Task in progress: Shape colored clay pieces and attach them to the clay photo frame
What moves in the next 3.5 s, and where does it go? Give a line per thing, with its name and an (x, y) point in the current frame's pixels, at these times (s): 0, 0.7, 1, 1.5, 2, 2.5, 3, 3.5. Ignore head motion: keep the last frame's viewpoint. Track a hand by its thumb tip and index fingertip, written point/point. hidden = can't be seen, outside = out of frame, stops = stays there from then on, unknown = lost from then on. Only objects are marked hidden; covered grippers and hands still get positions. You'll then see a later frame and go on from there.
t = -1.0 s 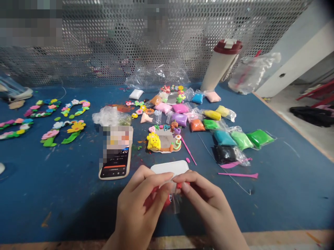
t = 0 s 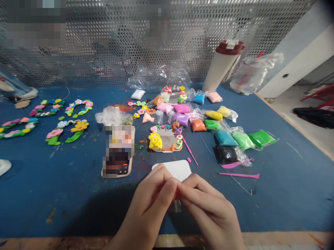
lump of red clay: (177, 194) (175, 196) hidden hidden hidden (173, 188) (177, 193) hidden
left hand: (175, 176)/(172, 200) (175, 177)/(171, 199) (174, 181)/(172, 204) (176, 178)/(176, 199) (174, 178)/(178, 199) (179, 177)/(179, 198) (178, 175)/(181, 196) (167, 185)/(169, 175)
right hand: (181, 197)/(171, 184) (177, 197)/(165, 188) (182, 198)/(173, 184) (183, 198)/(170, 179) (185, 197)/(174, 178) (178, 193)/(169, 178) (180, 195)/(168, 180) (188, 198)/(173, 173)

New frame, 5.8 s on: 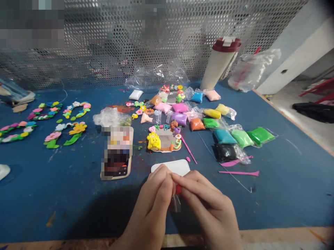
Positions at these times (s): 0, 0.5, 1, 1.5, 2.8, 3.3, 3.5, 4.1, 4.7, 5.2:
lump of red clay: (177, 189) (179, 181) (200, 186) (190, 185) (181, 186) (180, 192) (181, 191) (175, 181) (183, 194) (179, 178)
left hand: (175, 185)/(176, 187) (171, 177)/(177, 186) (172, 177)/(167, 211) (173, 174)/(171, 205) (175, 176)/(170, 201) (178, 179)/(175, 202) (175, 181)/(177, 197) (181, 183)/(176, 191) (176, 184)/(165, 212) (174, 178)/(180, 196)
right hand: (182, 189)/(171, 177) (187, 182)/(183, 173) (193, 186)/(193, 196) (186, 183)/(185, 177) (184, 183)/(183, 197) (176, 193)/(178, 176) (180, 187)/(174, 173) (181, 191)/(171, 171) (173, 200)/(173, 194) (189, 174)/(186, 170)

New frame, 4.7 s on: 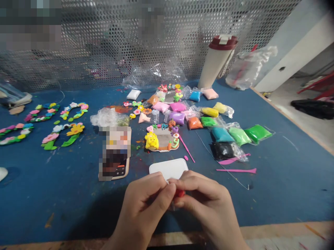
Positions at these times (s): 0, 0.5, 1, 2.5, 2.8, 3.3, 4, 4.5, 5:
lump of red clay: (179, 192) (175, 177) (178, 182) (164, 187) (166, 183) (158, 170) (163, 174) (171, 185) (169, 175)
left hand: (172, 183)/(161, 211) (170, 178)/(177, 194) (173, 180)/(174, 204) (181, 183)/(172, 203) (167, 170)/(158, 205) (161, 167)/(167, 167) (167, 171)/(168, 176) (173, 175)/(170, 191) (171, 176)/(172, 178)
right hand: (169, 199)/(168, 193) (186, 173)/(182, 169) (185, 180)/(184, 166) (189, 171)/(191, 176) (192, 164)/(191, 170) (192, 162)/(190, 172) (192, 162)/(190, 173) (189, 164)/(188, 175) (189, 165)/(185, 169)

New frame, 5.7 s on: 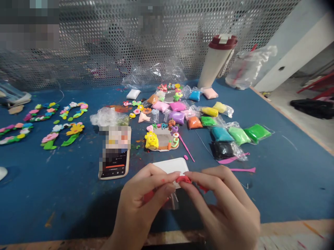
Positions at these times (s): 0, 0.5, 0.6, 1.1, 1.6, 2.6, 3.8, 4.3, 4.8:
lump of red clay: (183, 180) (189, 182) (187, 182) (191, 178) (190, 178) (183, 199) (175, 172) (173, 165) (168, 170)
small piece of red clay: (204, 188) (208, 191) (205, 192) (208, 191) (207, 193) (205, 198) (193, 163) (194, 166) (192, 174)
left hand: (174, 183)/(185, 176) (174, 180)/(180, 186) (174, 183)/(181, 184) (173, 177)/(179, 180) (175, 185)/(183, 188) (197, 208)/(183, 207) (164, 169)/(169, 162) (172, 165)/(177, 163) (171, 170)/(172, 177)
right hand: (188, 180)/(185, 179) (193, 182)/(191, 183) (192, 183)/(188, 183) (196, 183)/(190, 175) (200, 181)/(190, 173) (185, 194)/(175, 201) (195, 157)/(191, 166) (192, 166)/(191, 160) (184, 173)/(191, 179)

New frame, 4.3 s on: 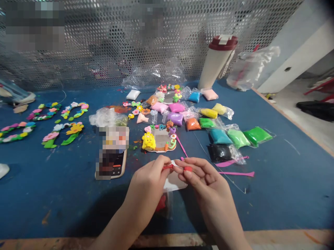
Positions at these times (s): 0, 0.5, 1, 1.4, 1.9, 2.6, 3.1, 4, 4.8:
lump of red clay: (168, 167) (161, 172) (155, 167) (154, 168) (152, 170) (159, 164) (156, 164) hidden (150, 164)
small piece of red clay: (187, 169) (185, 178) (186, 180) (176, 168) (176, 171) (176, 171) (174, 175) hidden hidden
left hand: (167, 167)/(172, 165) (165, 172)/(165, 180) (162, 166)/(167, 166) (174, 174)/(171, 162) (162, 171)/(166, 177) (174, 176)/(175, 178) (166, 170)/(170, 182) (171, 173)/(165, 194) (163, 172)/(172, 171)
right hand: (185, 169)/(184, 163) (176, 176)/(183, 183) (182, 165)/(187, 187) (177, 168)/(171, 174) (171, 173)/(166, 176) (181, 175)/(167, 162) (177, 175)/(172, 178) (173, 176)/(169, 178) (175, 171)/(167, 173)

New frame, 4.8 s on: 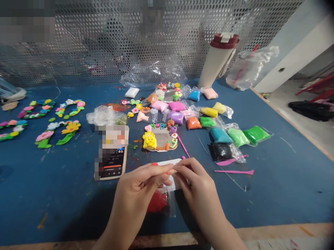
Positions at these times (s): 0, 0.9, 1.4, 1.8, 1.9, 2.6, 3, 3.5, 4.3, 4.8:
clear bag of red clay: (160, 202) (160, 202) (160, 202) (160, 202) (160, 202) (142, 188) (161, 204) (167, 207) (165, 206) (167, 197)
lump of red clay: (154, 165) (169, 206) (167, 207) (183, 187) (197, 179) (186, 190) (166, 203) (167, 202) (168, 199) hidden
right hand: (178, 171)/(170, 173) (159, 224)/(158, 199) (164, 209)/(157, 200) (181, 189)/(177, 195) (195, 178)/(193, 192) (187, 191)/(184, 203) (172, 204)/(168, 217) (173, 216)/(170, 214) (175, 197)/(179, 192) (177, 187)/(187, 187)

